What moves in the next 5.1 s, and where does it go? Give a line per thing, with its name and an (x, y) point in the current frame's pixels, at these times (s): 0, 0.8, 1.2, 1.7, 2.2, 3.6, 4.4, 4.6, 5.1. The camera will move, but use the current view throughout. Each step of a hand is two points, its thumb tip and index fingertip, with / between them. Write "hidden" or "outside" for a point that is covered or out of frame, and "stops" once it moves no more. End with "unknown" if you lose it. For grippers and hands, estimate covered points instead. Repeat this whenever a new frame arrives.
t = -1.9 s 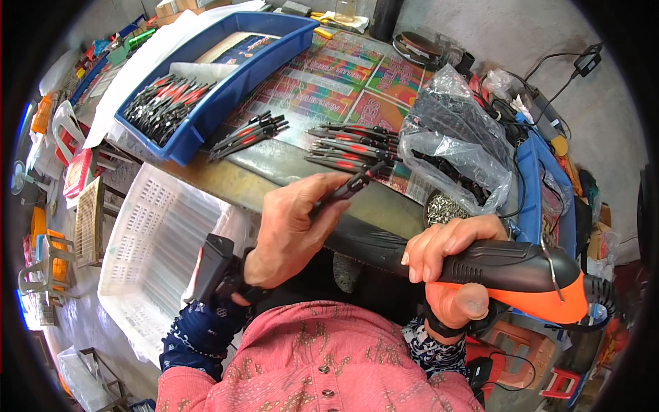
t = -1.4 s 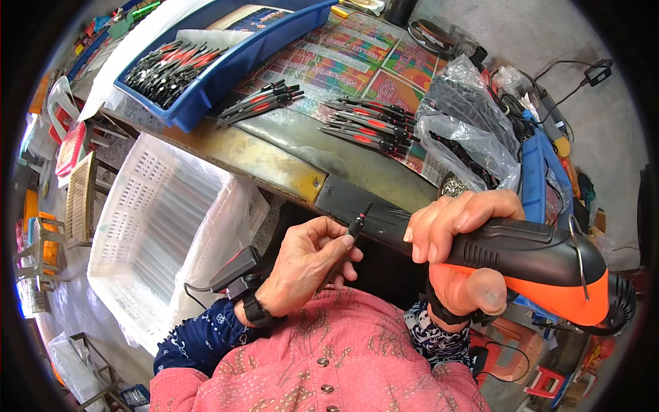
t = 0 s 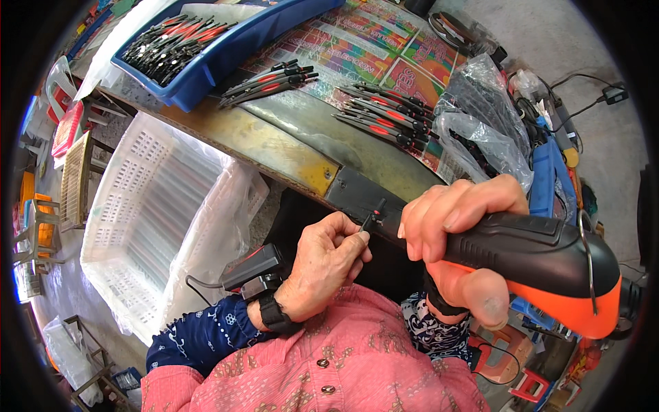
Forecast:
black and orange electric screwdriver: (520, 260) (521, 246) (520, 248) (521, 246) (518, 233) (522, 265) (541, 265) (543, 260) (547, 254)
black and red drawing compass: (361, 234) (361, 233) (361, 232) (360, 232) (361, 231) (360, 229) (273, 86) (281, 88) (283, 92)
left hand: (367, 232)/(363, 240) (368, 232)/(363, 240) (369, 231)/(364, 240) (368, 232)/(364, 240) (369, 232)/(364, 241) (362, 233)/(357, 233) (278, 93)/(281, 81) (280, 93)/(288, 77) (374, 124)/(395, 107)
right hand: (496, 352)/(465, 216) (513, 311)/(452, 189) (511, 329)/(452, 183) (515, 348)/(462, 197) (499, 334)/(444, 185) (473, 321)/(442, 178) (491, 307)/(502, 221) (494, 302)/(504, 221) (526, 289)/(503, 219)

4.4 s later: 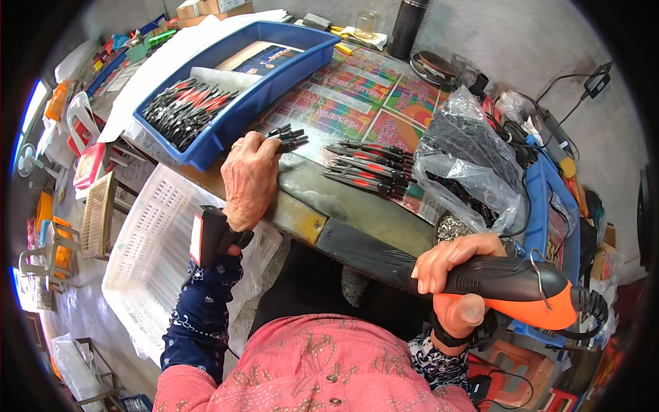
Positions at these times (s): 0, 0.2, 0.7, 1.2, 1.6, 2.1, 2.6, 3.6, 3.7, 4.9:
black and orange electric screwdriver: (500, 285) (504, 280) (509, 274) (519, 273) (500, 253) (505, 235) (499, 231) (490, 291) (478, 300) (417, 298)
black and red drawing compass: (360, 183) (360, 183) (360, 183) hidden hidden hidden hidden hidden hidden (357, 297)
left hand: (275, 156)/(277, 145) (278, 155)/(283, 141) (357, 176)/(373, 160) (377, 174)/(390, 164) (367, 178)/(378, 154) (326, 170)/(325, 146) (328, 218)/(330, 202) (391, 318)/(382, 294) (386, 326)/(381, 296) (374, 337)/(375, 303)
right hand: (446, 327)/(460, 250) (451, 323)/(463, 249) (482, 309)/(464, 248) (470, 306)/(462, 250) (493, 312)/(488, 219) (479, 283)/(480, 251) (461, 277)/(474, 255) (470, 328)/(468, 295) (456, 338)/(466, 296) (423, 334)/(429, 340)

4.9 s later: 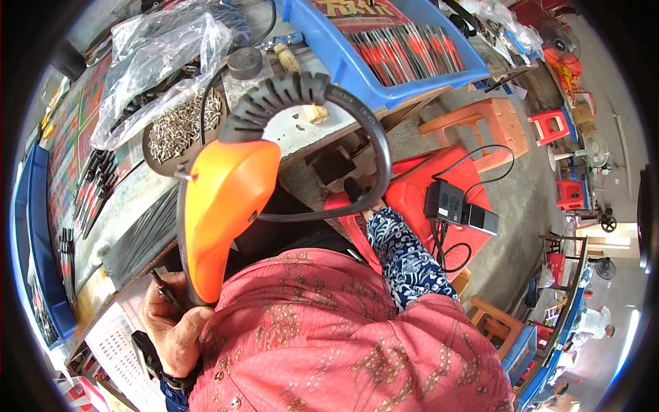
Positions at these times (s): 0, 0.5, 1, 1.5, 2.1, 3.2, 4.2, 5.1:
black and orange electric screwdriver: (218, 221) (236, 220) (229, 227) (172, 206) (174, 177) hidden (40, 298) (34, 298)
black and red drawing compass: (168, 295) (175, 291) (171, 296) (150, 290) (162, 293) (174, 286) (165, 274) (166, 270)
left hand: (214, 311)/(187, 278) (218, 307)/(195, 276) (214, 311)/(189, 280) (189, 304)/(171, 274) (201, 295)/(182, 270) (162, 271)/(175, 258) (158, 266)/(177, 263) (164, 270)/(180, 263)
right hand: (350, 192)/(361, 191) (345, 192)/(354, 188) (338, 206)/(343, 198) (285, 230)/(281, 213) (153, 273)/(151, 228) (66, 315)/(37, 229) (55, 336)/(51, 246) (45, 333)/(60, 252)

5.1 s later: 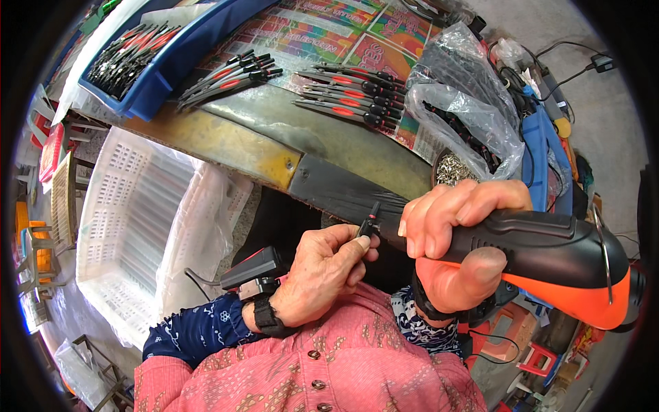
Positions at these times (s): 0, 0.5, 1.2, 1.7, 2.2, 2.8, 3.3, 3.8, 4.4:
black and orange electric screwdriver: (530, 255) (534, 257) (530, 267) (527, 267) (525, 269) (526, 243) (524, 246) (528, 256) (523, 252)
right hand: (504, 275)/(467, 196) (507, 288)/(465, 181) (514, 329)/(476, 201) (515, 330)/(477, 200) (504, 337)/(471, 204) (461, 275)/(441, 187) (461, 276)/(444, 184) (424, 274)/(443, 188) (436, 270)/(440, 182)

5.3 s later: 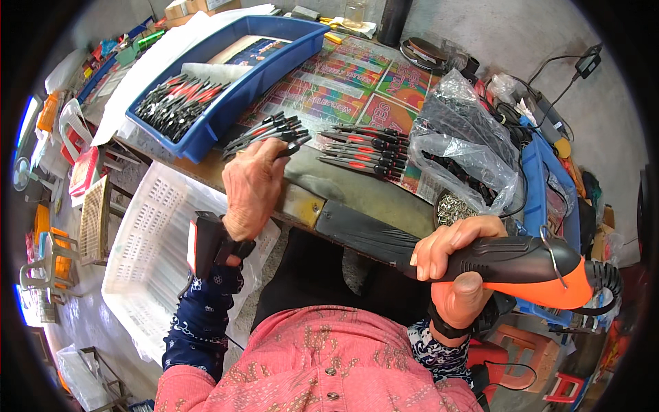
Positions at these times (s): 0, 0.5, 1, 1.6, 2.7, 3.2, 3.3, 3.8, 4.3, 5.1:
black and orange electric screwdriver: (510, 268) (513, 252) (518, 248) (524, 267) (492, 276) (486, 270) (486, 271) (478, 266) stops
black and red drawing compass: (357, 166) (357, 166) (359, 178) (367, 188) (368, 266) stops
left hand: (284, 161)/(282, 146) (304, 149)/(312, 132) (356, 182)/(366, 166) (364, 201)/(367, 184) (371, 263)/(372, 267) (372, 263)/(373, 266) stops
right hand: (473, 288)/(460, 231) (455, 271)/(465, 227) (477, 260)/(469, 224) (469, 286)/(490, 221) (479, 331)/(459, 236) (472, 323)/(453, 235) (460, 321)/(446, 236) (444, 314)/(437, 235) (441, 290)/(432, 212) (459, 332)/(438, 226)

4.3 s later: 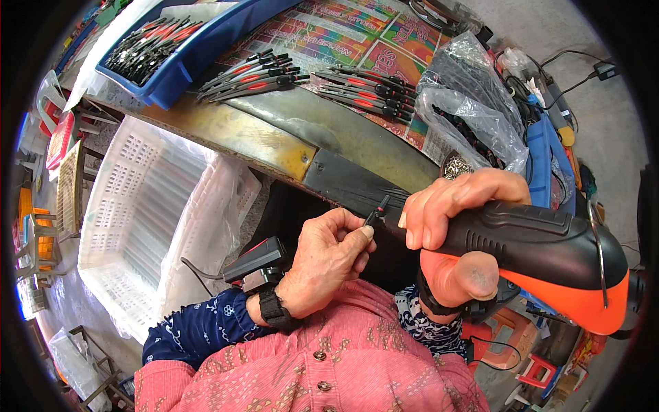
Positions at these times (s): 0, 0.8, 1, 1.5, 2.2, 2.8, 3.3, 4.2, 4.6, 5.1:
black and orange electric screwdriver: (530, 253) (527, 254) (525, 255) (522, 227) (523, 199) (520, 201) (518, 203) (546, 242) (545, 225) (537, 217)
black and red drawing compass: (366, 228) (366, 226) (366, 226) (366, 226) (367, 226) (367, 226) (366, 225) (281, 136) (284, 135) (287, 133)
left hand: (373, 226)/(370, 233) (374, 226)/(370, 232) (373, 226)/(370, 233) (371, 228)/(367, 234) (371, 228)/(365, 235) (369, 229)/(366, 237) (369, 228)/(366, 235) (292, 142)/(279, 130) (292, 140)/(279, 133) (291, 146)/(293, 119)
right hand: (495, 287)/(465, 175) (498, 336)/(477, 195) (494, 336)/(474, 198) (454, 251)/(446, 172) (369, 224)/(417, 166) unknown

